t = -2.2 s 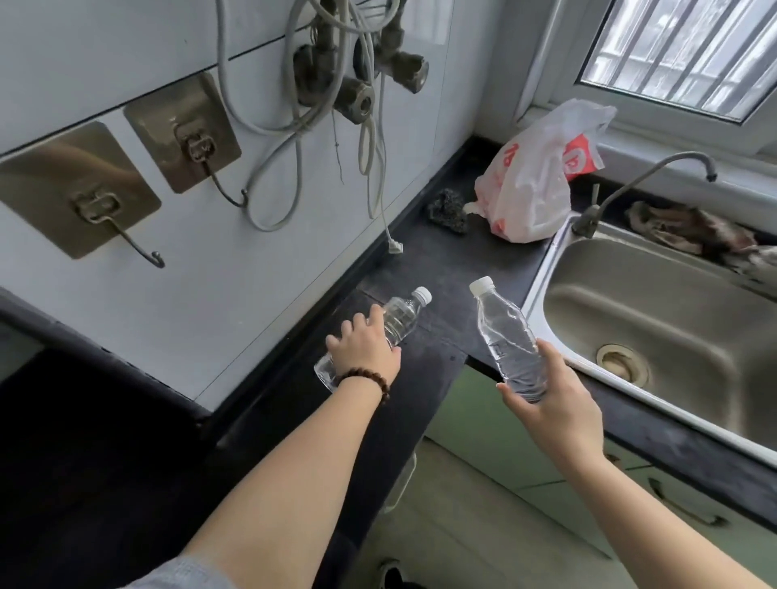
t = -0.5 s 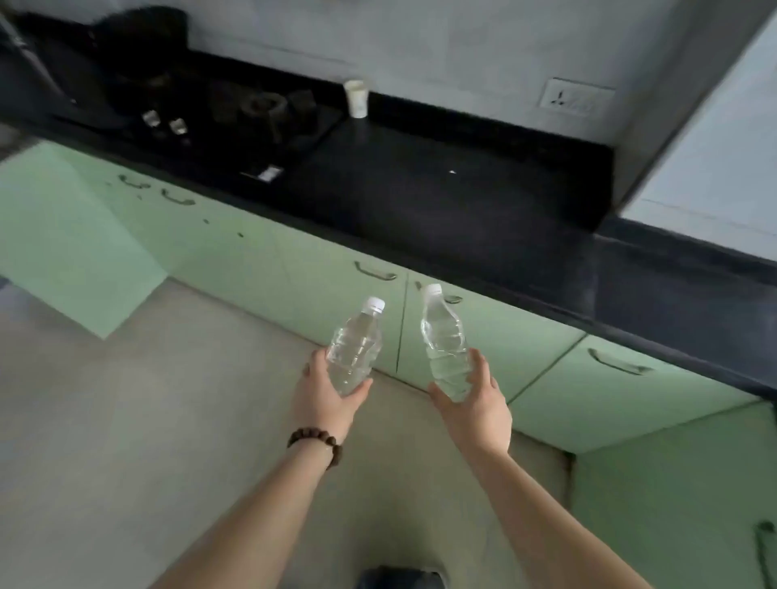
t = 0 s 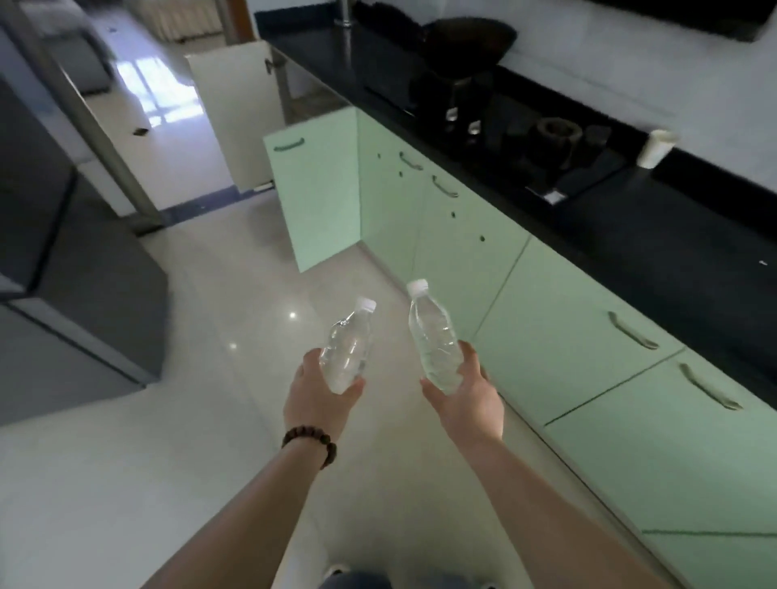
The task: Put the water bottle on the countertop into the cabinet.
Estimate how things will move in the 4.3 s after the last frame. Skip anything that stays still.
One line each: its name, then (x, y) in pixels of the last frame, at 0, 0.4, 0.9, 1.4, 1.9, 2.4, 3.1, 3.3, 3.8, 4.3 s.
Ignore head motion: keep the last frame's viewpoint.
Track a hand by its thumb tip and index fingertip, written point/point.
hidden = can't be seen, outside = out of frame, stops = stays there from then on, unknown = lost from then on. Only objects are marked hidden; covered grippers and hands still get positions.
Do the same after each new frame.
clear water bottle with white cap: (342, 357) (214, 320) (159, 195) (143, 141) (163, 90) (223, 72) (274, 102) (299, 113) (336, 121) (332, 123)
clear water bottle with white cap: (438, 344) (307, 283) (244, 181) (208, 136) (210, 94) (256, 84) (297, 113) (316, 125) (340, 120) (342, 126)
left hand: (362, 375)/(328, 354) (235, 328)/(201, 320) (180, 201)/(150, 195) (156, 146)/(136, 141) (171, 96)/(161, 88) (226, 77)/(221, 72) (277, 102)/(273, 105) (301, 113)/(299, 114) (337, 118)/(337, 115) (332, 126)/(340, 117)
right hand: (422, 377)/(461, 338) (299, 312)/(329, 276) (238, 201)/(262, 177) (197, 150)/(222, 136) (197, 104)/(221, 96) (242, 90)/(265, 88) (285, 116)/(299, 117) (305, 127)/(319, 128) (337, 121)/(338, 124) (341, 124)/(341, 127)

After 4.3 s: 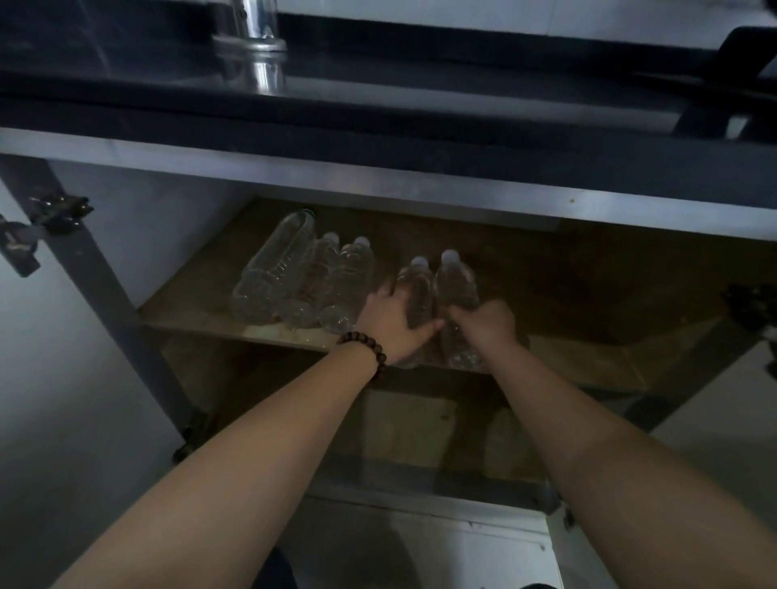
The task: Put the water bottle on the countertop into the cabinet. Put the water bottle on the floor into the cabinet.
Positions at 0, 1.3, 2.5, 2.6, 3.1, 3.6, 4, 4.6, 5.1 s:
clear water bottle with white cap: (414, 310) (395, 283) hidden hidden hidden hidden hidden hidden hidden
clear water bottle with white cap: (458, 306) (435, 288) hidden hidden hidden hidden hidden hidden hidden
left hand: (442, 320)/(420, 283) (418, 332)/(397, 276) unknown
right hand: (442, 301)/(456, 310) (418, 318)/(430, 275) unknown

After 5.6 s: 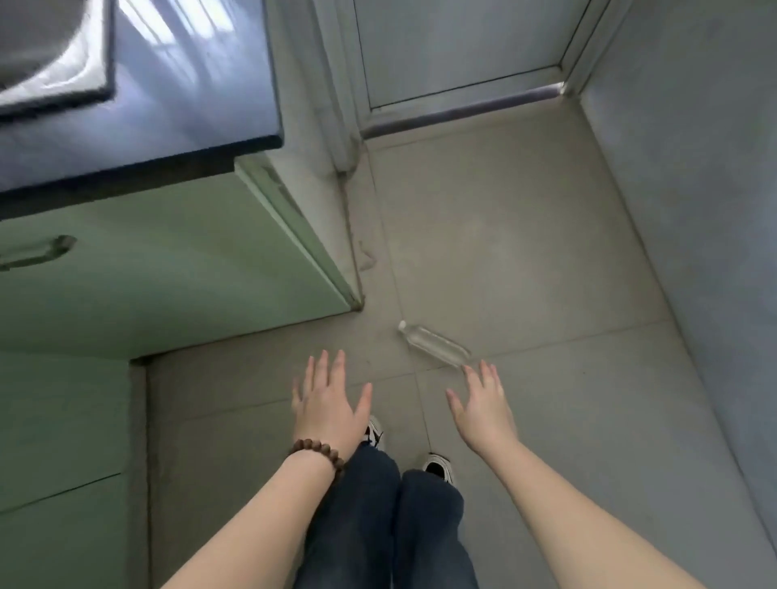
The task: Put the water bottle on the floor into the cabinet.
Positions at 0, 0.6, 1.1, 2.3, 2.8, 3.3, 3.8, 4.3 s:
clear water bottle with white cap: (435, 345) (436, 343) (446, 330) outside outside outside outside outside
left hand: (365, 378)/(337, 344) (384, 327)/(368, 306) (384, 324)/(364, 299) outside outside outside outside outside
right hand: (450, 385)/(466, 360) (421, 350)/(435, 324) (433, 335)/(450, 314) outside outside outside outside outside

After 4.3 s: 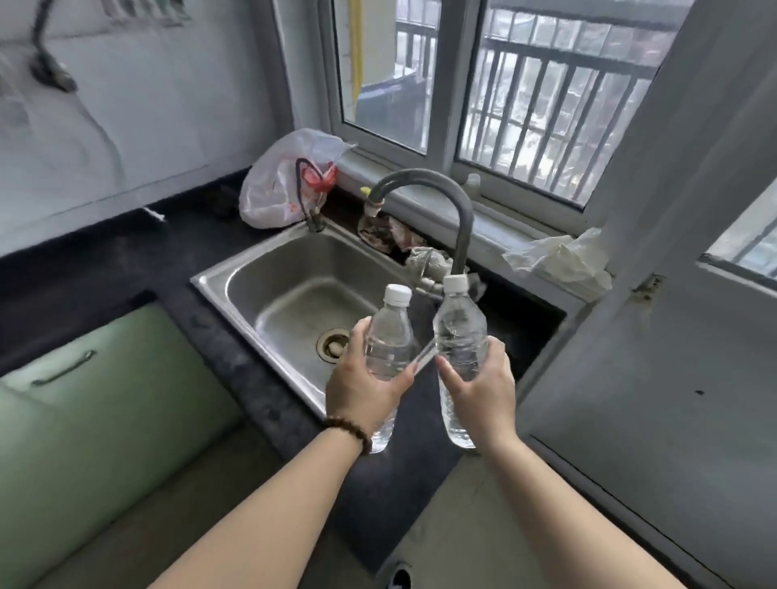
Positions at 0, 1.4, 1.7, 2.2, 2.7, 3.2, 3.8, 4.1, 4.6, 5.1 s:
clear water bottle with white cap: (461, 361) outside hidden hidden hidden hidden hidden hidden hidden hidden

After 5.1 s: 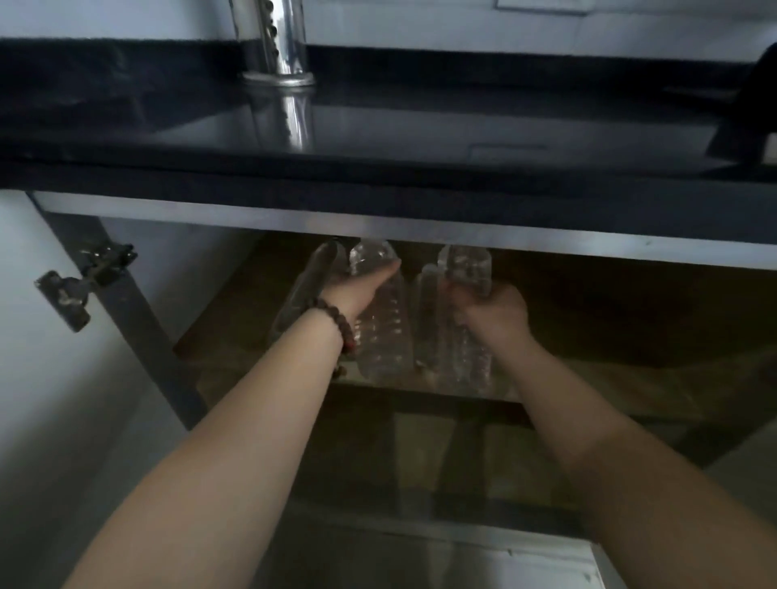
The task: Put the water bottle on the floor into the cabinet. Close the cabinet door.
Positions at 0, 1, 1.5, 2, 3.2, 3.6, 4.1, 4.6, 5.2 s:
clear water bottle with white cap: (465, 313) (405, 306) (412, 299) (411, 297) (405, 294) (405, 293) (409, 314) hidden hidden
clear water bottle with white cap: (381, 310) (365, 292) (365, 302) (363, 297) (362, 294) (364, 292) (351, 304) hidden hidden
left hand: (403, 260)/(378, 283) (411, 337)/(396, 287) (358, 342)/(343, 277) (332, 347)/(295, 310) (355, 329)/(301, 286) (356, 324)/(297, 283) (343, 334)/(285, 288) (390, 272)/(283, 204) unknown
right hand: (440, 279)/(456, 292) (399, 326)/(414, 279) (394, 339)/(411, 269) (434, 368)/(453, 314) (384, 332)/(413, 273) (384, 327)/(416, 272) (407, 333)/(440, 289) (657, 287)/(656, 232) unknown

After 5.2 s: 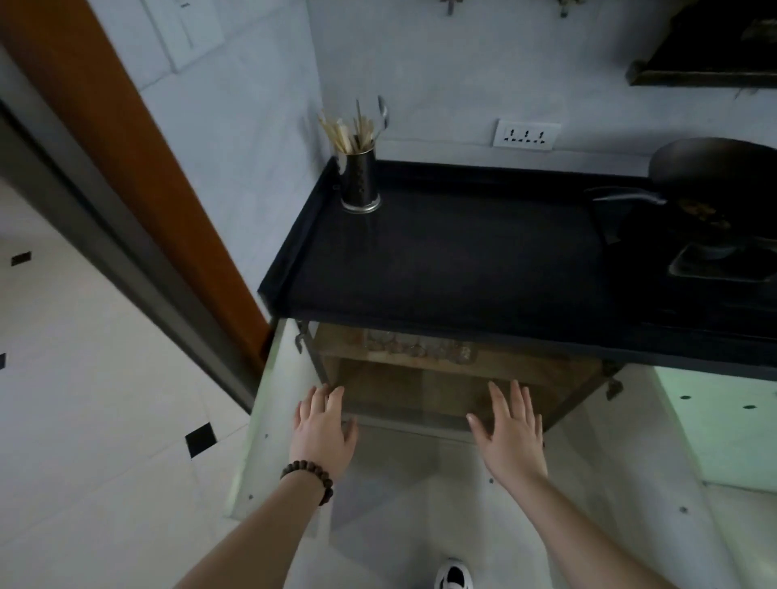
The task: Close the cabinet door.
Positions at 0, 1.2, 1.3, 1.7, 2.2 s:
light green cabinet door: (277, 425) (343, 396) (351, 395) (361, 395) (367, 387)
light green cabinet door: (631, 468) (631, 468) (631, 468) (592, 480) (544, 430)
left hand: (355, 412)/(339, 381) (391, 476)/(378, 407) (399, 472)/(382, 404) (408, 470)/(385, 399) (413, 459)/(394, 398)
right hand: (469, 410)/(492, 379) (637, 533)/(696, 518) (668, 549)/(741, 541) (623, 562)/(693, 556) (476, 476)/(529, 437)

